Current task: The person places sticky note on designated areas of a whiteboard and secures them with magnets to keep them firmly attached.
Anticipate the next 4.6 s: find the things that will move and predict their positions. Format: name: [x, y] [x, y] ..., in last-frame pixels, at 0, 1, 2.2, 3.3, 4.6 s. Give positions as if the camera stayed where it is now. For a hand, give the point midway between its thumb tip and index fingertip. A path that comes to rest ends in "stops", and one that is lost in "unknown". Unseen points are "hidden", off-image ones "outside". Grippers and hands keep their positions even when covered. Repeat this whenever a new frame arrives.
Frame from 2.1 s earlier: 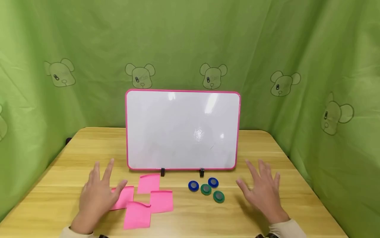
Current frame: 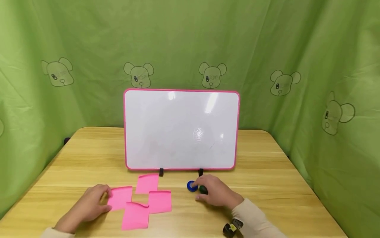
pink sticky note: [119, 198] [120, 199] [120, 185] [130, 175] [137, 155]
round blue magnet: [192, 186] [192, 186] [193, 180] [196, 168] [192, 151]
left hand: [123, 201] [126, 196] [121, 181] [132, 173] [140, 151]
right hand: [203, 191] [201, 187] [202, 176] [204, 164] [201, 149]

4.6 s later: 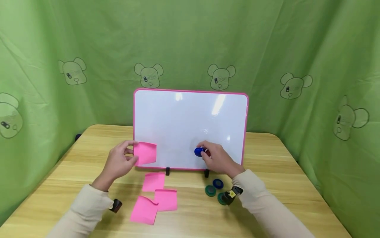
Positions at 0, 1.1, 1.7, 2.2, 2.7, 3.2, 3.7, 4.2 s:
pink sticky note: [145, 153] [149, 139] [152, 131] [151, 125] [151, 122] [152, 118] [150, 114] [151, 113]
round blue magnet: [199, 151] [196, 139] [190, 135] [188, 131] [186, 128] [184, 124] [178, 119] [173, 114]
left hand: [148, 150] [151, 137] [154, 129] [154, 124] [155, 121] [155, 117] [154, 113] [156, 112]
right hand: [208, 150] [205, 138] [201, 134] [199, 130] [197, 128] [195, 123] [189, 118] [184, 114]

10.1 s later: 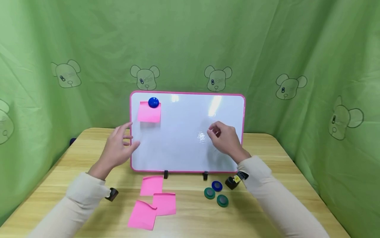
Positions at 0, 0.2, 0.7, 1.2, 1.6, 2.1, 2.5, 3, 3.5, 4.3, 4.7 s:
pink sticky note: [142, 216] [142, 216] [142, 216] [142, 216] [142, 216] [145, 214] [147, 212] [147, 211] [146, 206] [144, 199] [145, 189]
round green magnet: [223, 200] [223, 200] [223, 200] [223, 200] [223, 200] [222, 199] [223, 200] [223, 200] [223, 200] [224, 194] [224, 190]
left hand: [146, 132] [146, 139] [147, 156] [151, 174] [157, 192] [155, 204] [153, 206] [152, 204] [148, 199] [150, 189] [152, 184]
right hand: [218, 130] [226, 138] [236, 156] [236, 171] [231, 187] [230, 197] [229, 199] [230, 199] [230, 200] [232, 191] [233, 186]

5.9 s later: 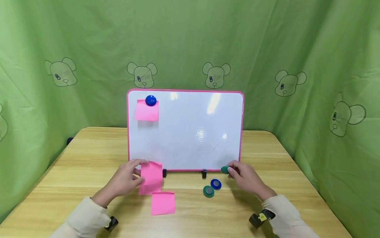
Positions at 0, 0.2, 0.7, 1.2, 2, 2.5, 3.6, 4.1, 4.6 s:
pink sticky note: [151, 173] [153, 170] [155, 164] [159, 159] [166, 152] [169, 147] [178, 138] [179, 135] [181, 132]
round green magnet: [226, 170] [226, 167] [225, 162] [224, 156] [221, 147] [217, 142] [210, 135] [207, 132] [203, 129]
left hand: [156, 171] [157, 168] [158, 163] [162, 158] [169, 150] [172, 146] [181, 137] [182, 134] [183, 131]
right hand: [236, 169] [236, 166] [235, 161] [234, 155] [231, 146] [228, 141] [221, 132] [218, 130] [213, 126]

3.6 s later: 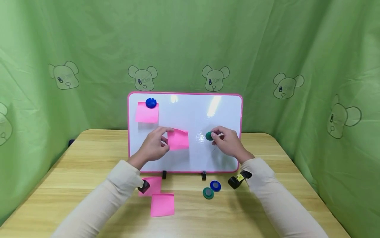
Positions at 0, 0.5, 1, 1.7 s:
pink sticky note: [178, 139] [179, 136] [180, 133] [183, 127]
round green magnet: [210, 136] [207, 134] [203, 131] [196, 125]
left hand: [181, 139] [182, 135] [183, 132] [185, 127]
right hand: [220, 134] [217, 131] [213, 128] [206, 124]

